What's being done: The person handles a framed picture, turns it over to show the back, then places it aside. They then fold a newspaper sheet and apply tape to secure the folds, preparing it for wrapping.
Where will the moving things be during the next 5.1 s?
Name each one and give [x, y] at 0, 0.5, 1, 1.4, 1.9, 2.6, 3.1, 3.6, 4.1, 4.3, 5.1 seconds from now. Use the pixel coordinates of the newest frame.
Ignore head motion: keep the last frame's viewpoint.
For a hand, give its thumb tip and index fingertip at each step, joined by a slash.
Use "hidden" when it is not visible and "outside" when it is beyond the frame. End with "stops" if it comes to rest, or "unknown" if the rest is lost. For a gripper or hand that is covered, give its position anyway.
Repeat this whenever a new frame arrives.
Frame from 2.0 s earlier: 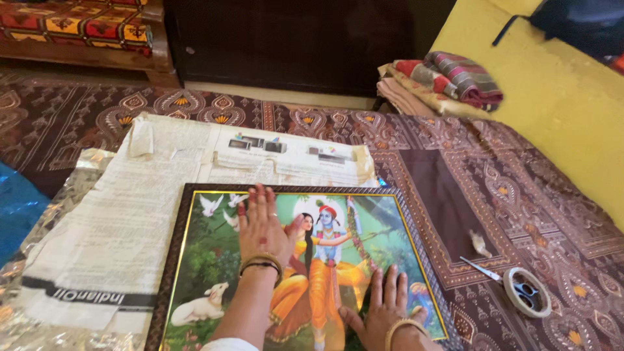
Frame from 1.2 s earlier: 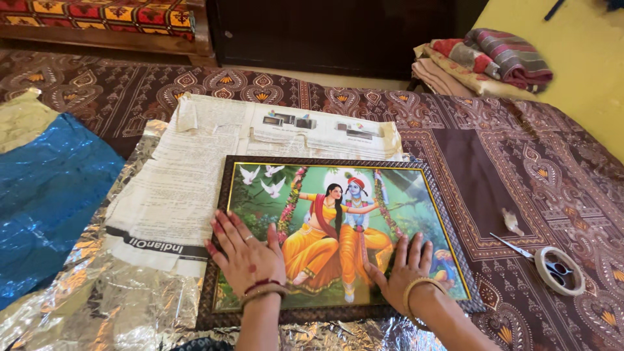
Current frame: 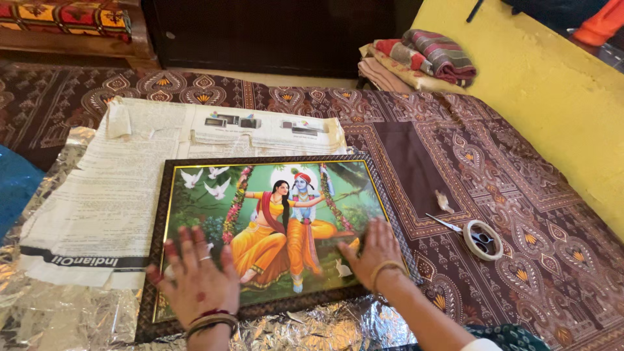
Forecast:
framed Radha Krishna picture: [278, 232] [288, 225] [288, 225] [292, 214] [290, 174] [299, 160] [308, 169] [304, 166] [292, 172] [297, 182] [281, 167]
left hand: [224, 248]/[193, 226] [186, 247]/[159, 234] [187, 231]/[153, 233] [179, 221]/[158, 226] [166, 199]/[149, 203] [168, 179]/[147, 178] [176, 180]/[156, 169] [172, 176]/[149, 163] [158, 184]/[138, 177] [167, 189]/[151, 176] [114, 190]/[118, 163]
right hand: [340, 241]/[373, 213] [407, 236]/[412, 240] [389, 227]/[405, 232] [404, 210]/[424, 214] [419, 181]/[427, 187] [433, 168]/[426, 175] [437, 174]/[432, 185] [436, 174]/[431, 180] [426, 174]/[420, 179] [428, 182]/[426, 182] [457, 163]/[425, 156]

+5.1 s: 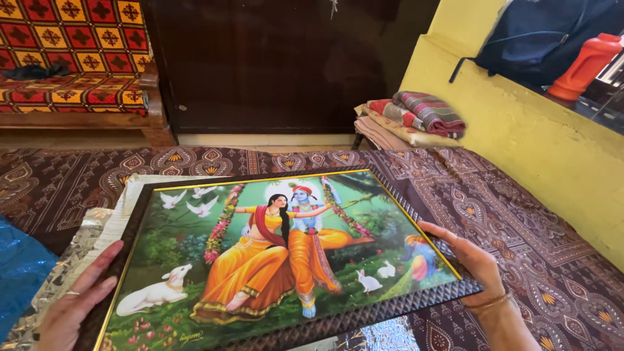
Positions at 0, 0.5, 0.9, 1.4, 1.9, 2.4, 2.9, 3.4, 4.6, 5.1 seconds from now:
framed Radha Krishna picture: [278, 249] [286, 245] [295, 252] [309, 239] [305, 227] [303, 216] [299, 217] [297, 222] [278, 240] [273, 249]
left hand: [110, 282]/[118, 250] [125, 302]/[118, 253] [128, 290]/[138, 263] [159, 268]/[146, 256] [181, 264]/[179, 251] [164, 258]/[159, 245] [168, 258]/[168, 250] [170, 258]/[168, 252] [149, 272]/[146, 265] [143, 278]/[142, 278]
right hand: [453, 237]/[421, 228] [450, 235]/[437, 212] [470, 236]/[473, 222] [458, 223]/[460, 213] [420, 238]/[419, 227] [428, 228]/[426, 215] [423, 230]/[420, 219] [421, 234]/[417, 223] [407, 240]/[402, 227] [410, 239]/[400, 227]

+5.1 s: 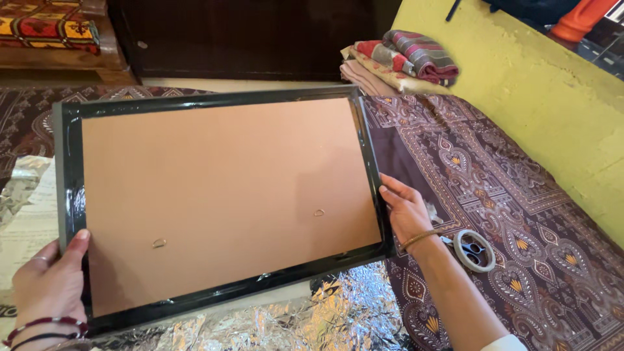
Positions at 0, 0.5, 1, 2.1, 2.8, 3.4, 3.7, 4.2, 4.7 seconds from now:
framed Radha Krishna picture: [234, 200] [237, 203] [252, 197] [265, 161] [262, 211] [272, 231] [277, 211] [280, 215] [287, 198]
left hand: [84, 234]/[85, 234] [89, 235]/[85, 234] [41, 225]/[72, 226] [66, 204]/[67, 187] [60, 231]/[84, 180] [102, 260]/[118, 246] [97, 255]/[104, 215] [117, 246]/[112, 204] [127, 243]/[110, 198]
right hand: [382, 188]/[372, 176] [386, 178]/[370, 178] [399, 176]/[382, 182] [439, 169]/[414, 158] [451, 172]/[438, 184] [442, 210]/[422, 196] [433, 215]/[423, 195] [409, 217]/[406, 206] [406, 206]/[402, 201]

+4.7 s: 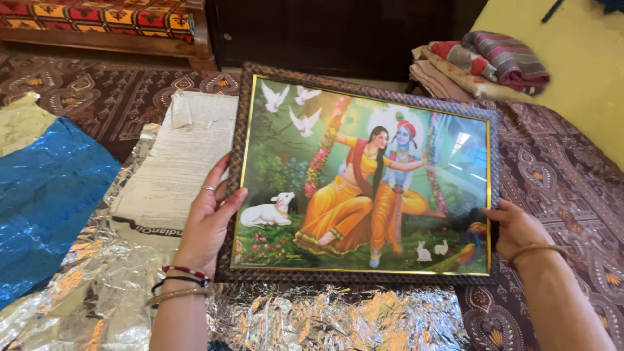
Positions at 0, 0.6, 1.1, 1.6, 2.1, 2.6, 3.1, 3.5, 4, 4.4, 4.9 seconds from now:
framed Radha Krishna picture: [369, 180] [351, 180] [345, 187] [345, 188] [349, 181] [344, 187] [350, 192] [345, 192] [377, 202] [470, 217] [622, 268]
left hand: [245, 192]/[232, 155] [235, 194]/[223, 158] [232, 207]/[222, 175] [233, 208]/[222, 176] [231, 194]/[219, 164] [227, 198]/[220, 169] [230, 195]/[221, 170] [223, 207]/[211, 183] [243, 210]/[233, 186] [313, 208]/[305, 181] [438, 201]/[436, 177]
right hand: [485, 209]/[481, 203] [477, 207]/[470, 194] [477, 203]/[474, 193] [475, 199]/[474, 190] [475, 199]/[470, 195] [477, 204]/[469, 190] [477, 207]/[478, 195] [479, 210]/[483, 200] [539, 212]/[533, 208] outside outside

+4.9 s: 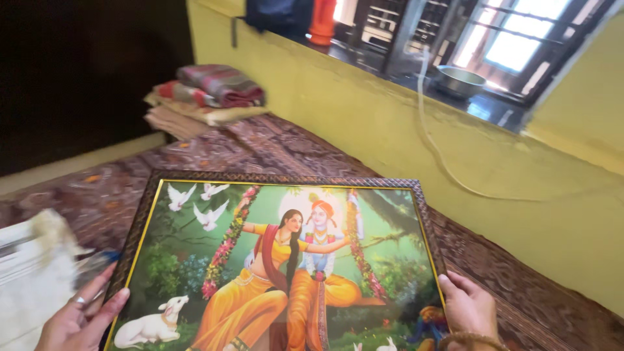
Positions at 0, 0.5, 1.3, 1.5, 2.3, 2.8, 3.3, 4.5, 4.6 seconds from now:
framed Radha Krishna picture: [283, 273] [357, 271] [412, 280] [407, 283] [391, 287] stops
roll of tape: [244, 309] [244, 309] [244, 309] [244, 309] [290, 253] [274, 276] [253, 272] [226, 307] [226, 307]
small scissors: hidden hidden hidden hidden [259, 263] [241, 268] [232, 268] [198, 297] [198, 297]
left hand: [120, 300]/[115, 270] [253, 229]/[254, 214] [341, 235]/[338, 207] [342, 245]/[346, 220] [306, 281]/[304, 236] [268, 293]/[288, 264] [261, 311]/[281, 280] outside outside
right hand: [442, 274]/[447, 271] [506, 323]/[514, 330] [512, 345]/[537, 343] [494, 339]/[511, 335] [381, 254]/[387, 246] [333, 269]/[336, 244] [312, 303]/[301, 263] outside outside

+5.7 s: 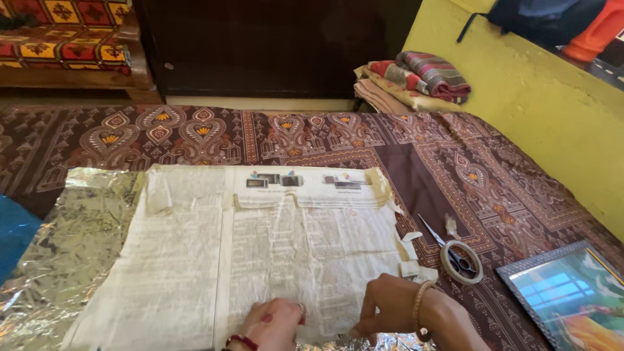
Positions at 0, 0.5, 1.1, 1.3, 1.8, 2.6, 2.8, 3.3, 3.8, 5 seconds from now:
newspaper sheet: [258, 258] [260, 274] [264, 268] [264, 268] [264, 268] [263, 262] [247, 237] [221, 244] [234, 256] [236, 255]
left hand: [286, 334]/[298, 321] [327, 339]/[326, 336] [331, 250]/[342, 226] [338, 238]/[341, 227] [331, 279]/[318, 242] [132, 242]/[123, 235] [170, 204]/[163, 168] outside/[299, 291] outside/[302, 294] [292, 347]/[268, 291]
right hand: [354, 335]/[374, 338] [363, 266]/[363, 257] [364, 261]/[356, 236] [366, 266]/[351, 239] [366, 262]/[352, 240] [383, 243]/[392, 242] [371, 260]/[373, 262] [370, 299]/[363, 291] [370, 319]/[363, 312] [368, 283]/[366, 266]

